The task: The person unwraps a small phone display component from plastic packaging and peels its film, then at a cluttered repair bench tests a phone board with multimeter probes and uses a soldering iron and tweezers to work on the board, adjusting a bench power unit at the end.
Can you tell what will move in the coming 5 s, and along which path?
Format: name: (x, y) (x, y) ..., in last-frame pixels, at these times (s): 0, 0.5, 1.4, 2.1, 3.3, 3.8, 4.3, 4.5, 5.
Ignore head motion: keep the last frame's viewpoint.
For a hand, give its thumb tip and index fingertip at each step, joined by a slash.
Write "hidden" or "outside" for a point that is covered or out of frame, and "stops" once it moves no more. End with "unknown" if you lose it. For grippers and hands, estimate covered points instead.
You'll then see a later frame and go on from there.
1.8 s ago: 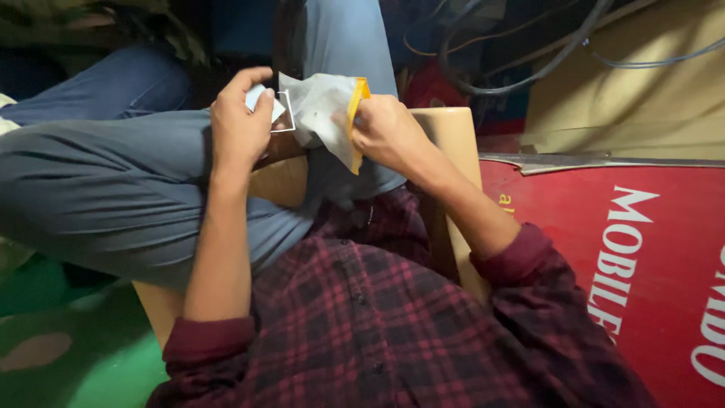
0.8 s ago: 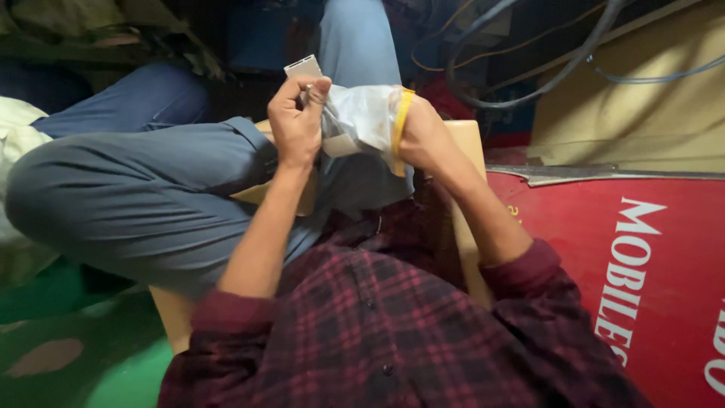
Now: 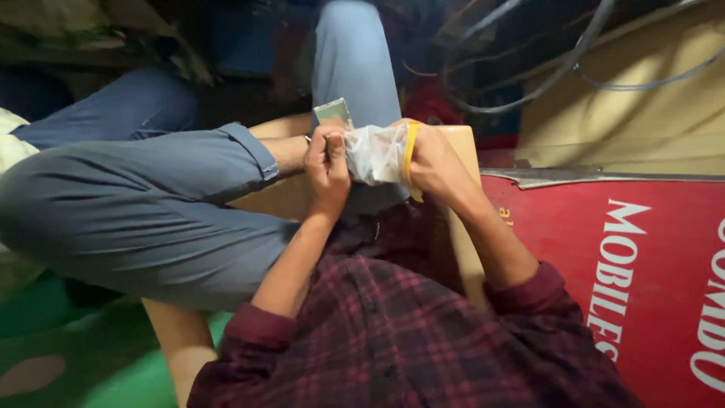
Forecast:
translucent plastic bag with yellow zip: (379, 154) (381, 139) (371, 121) (372, 120) (372, 127) (376, 98) (347, 49) (312, 102) (286, 121)
silver-backed display component with white frame: (333, 114) (326, 99) (309, 91) (313, 90) (313, 98) (317, 97) (266, 59) (185, 66) (167, 55)
small black display with orange flex cable: hidden hidden (391, 125) (420, 120) outside stops
left hand: (337, 134)/(345, 139) (326, 113)/(339, 121) (300, 104)/(319, 108) (305, 104)/(323, 108) (302, 111)/(318, 114) (304, 112)/(312, 104) (281, 90)/(219, 35) (269, 76)/(271, 22) (252, 94)/(278, 66)
right hand: (382, 161)/(380, 144) (401, 136)/(407, 121) (418, 122)/(415, 117) (422, 133)/(422, 94) outside (395, 149)/(405, 106) (368, 78)/(360, 65) (322, 105)/(312, 88) (311, 124)/(292, 92)

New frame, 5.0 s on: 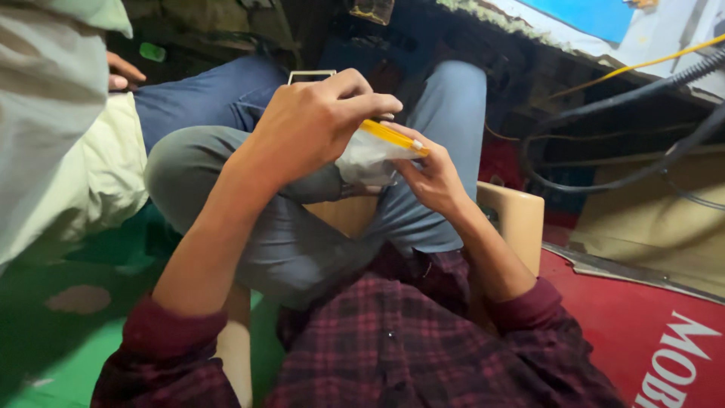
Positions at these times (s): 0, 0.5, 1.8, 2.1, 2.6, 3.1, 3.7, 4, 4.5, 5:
translucent plastic bag with yellow zip: (376, 153) (320, 126) hidden hidden hidden hidden hidden hidden hidden hidden
yellow soldering iron: hidden hidden hidden hidden hidden hidden outside outside outside (658, 148)
left hand: (363, 124)/(393, 109) (292, 113)/(279, 91) (257, 50)/(247, 49) (289, 63)/(278, 58) (298, 69)/(286, 57) (254, 90)/(256, 65) (492, 19)/outside (503, 86)/(540, 63) (523, 156)/(555, 142) (546, 176)/(642, 136)
right hand: (392, 161)/(386, 130) (354, 125)/(361, 68) (526, 250)/(553, 290) (629, 339)/(686, 379) (616, 364)/outside (406, 135)/(413, 108) (607, 159)/(604, 156) outside outside (517, 182)/(519, 196)

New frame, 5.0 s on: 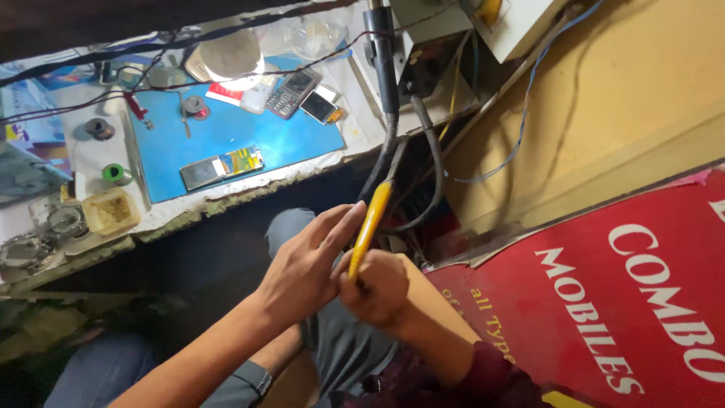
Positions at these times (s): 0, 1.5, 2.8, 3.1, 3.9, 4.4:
yellow soldering iron: (375, 213) (173, 265) (268, 212) (260, 220) (260, 221) (278, 204)
left hand: (352, 260)/(365, 209) (226, 301)/(201, 270) (234, 244)/(217, 225) (209, 234)/(203, 226) (218, 237)/(215, 228) (193, 238)/(188, 231)
right hand: (344, 273)/(356, 278) (263, 269)/(255, 252) (266, 202)/(264, 195) (259, 218)/(253, 212) (270, 221)/(264, 205) (281, 212)/(279, 206)

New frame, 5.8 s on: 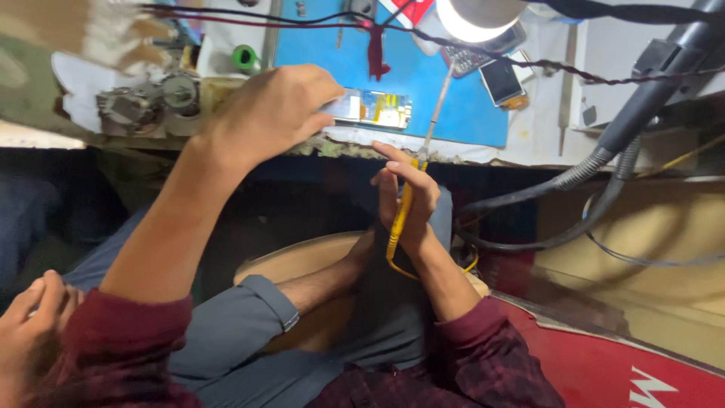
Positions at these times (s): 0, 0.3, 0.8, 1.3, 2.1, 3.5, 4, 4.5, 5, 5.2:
yellow soldering iron: (415, 176) (414, 178) (411, 158) (392, 163) (392, 157) (402, 172) (405, 175) (399, 151) (403, 169) (402, 181)
phone circuit board with screen: (368, 108) (368, 108) (381, 112) (396, 115) (374, 109) hidden hidden (361, 120) hidden hidden
left hand: (333, 120)/(341, 92) (333, 119)/(350, 93) (348, 118)/(366, 83) (354, 113)/(354, 97) (326, 126)/(356, 84) (341, 133)/(337, 110) (325, 123)/(321, 106) (345, 133)/(341, 109) (335, 138)/(337, 119) (328, 142)/(329, 117)
right hand: (386, 168)/(397, 164) (391, 174)/(399, 166) (375, 146)/(394, 142) (362, 160)/(374, 155) (359, 158)/(371, 149) (372, 167)/(383, 160) (389, 145)/(397, 132) (367, 143)/(386, 121) (380, 146)/(388, 136) (391, 157)/(391, 148)

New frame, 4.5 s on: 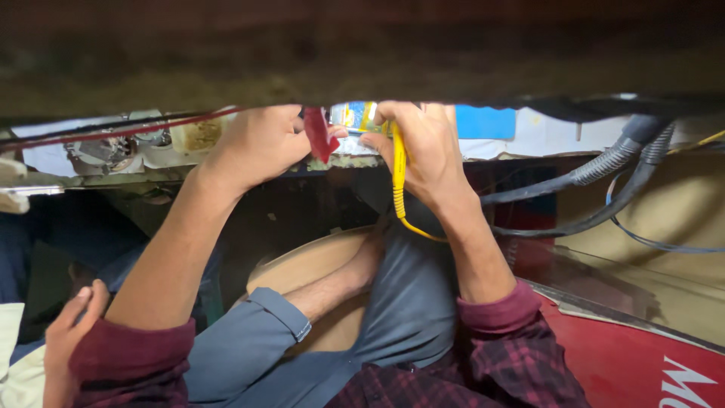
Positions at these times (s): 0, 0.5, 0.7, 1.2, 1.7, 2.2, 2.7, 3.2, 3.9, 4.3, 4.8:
yellow soldering iron: (399, 147) (406, 164) (407, 175) (406, 193) (406, 209) (405, 210) (406, 211) (405, 211) (398, 190) (401, 182) (402, 184)
left hand: (337, 135)/(330, 107) (327, 139)/(327, 118) (320, 142)/(319, 114) (288, 110)/(277, 83) (267, 98)/(252, 72) (265, 99)/(245, 71) (264, 101)/(243, 73) (268, 103)/(246, 73) (309, 136)/(302, 97) (311, 132)/(304, 93) (308, 129)/(298, 90)
right hand: (363, 140)/(381, 115) (378, 142)/(385, 130) (392, 149)/(392, 139) (396, 160)/(399, 136) (403, 159)/(404, 135) (405, 159)/(406, 138) (405, 160)/(405, 143) (402, 161)/(402, 148) (380, 158)/(377, 148) (381, 154)/(375, 145) (385, 155)/(376, 146)

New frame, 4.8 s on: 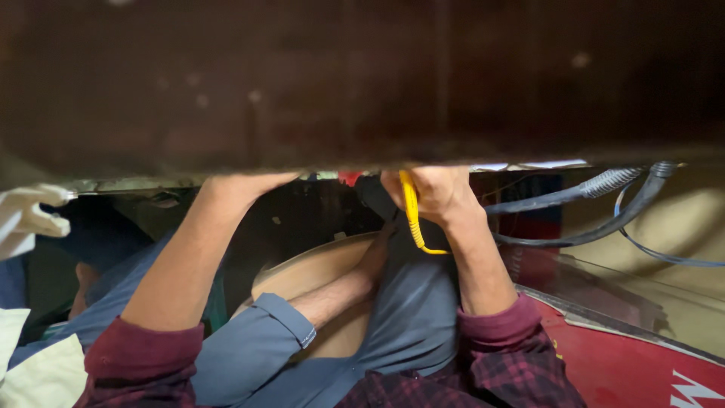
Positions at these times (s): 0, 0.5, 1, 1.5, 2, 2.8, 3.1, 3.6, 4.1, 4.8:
yellow soldering iron: (409, 194) (408, 195) (409, 207) (413, 199) (414, 223) hidden hidden hidden hidden (431, 216)
left hand: (318, 139)/(309, 101) (326, 143)/(321, 106) (311, 141)/(303, 107) (326, 141)/(323, 110) (299, 129)/(292, 102) (301, 112)/(298, 90) (289, 100)/(286, 80) (296, 88)/(296, 71) (298, 82)/(300, 68) (300, 65)/(302, 56)
right hand: (393, 166)/(384, 157) (389, 171)/(384, 161) (392, 180)/(390, 166) (394, 173)/(395, 162) (408, 176)/(407, 166) (426, 173)/(429, 159) (429, 172)/(432, 158) (429, 170)/(433, 154) (428, 171)/(431, 155) (411, 163)/(414, 143)

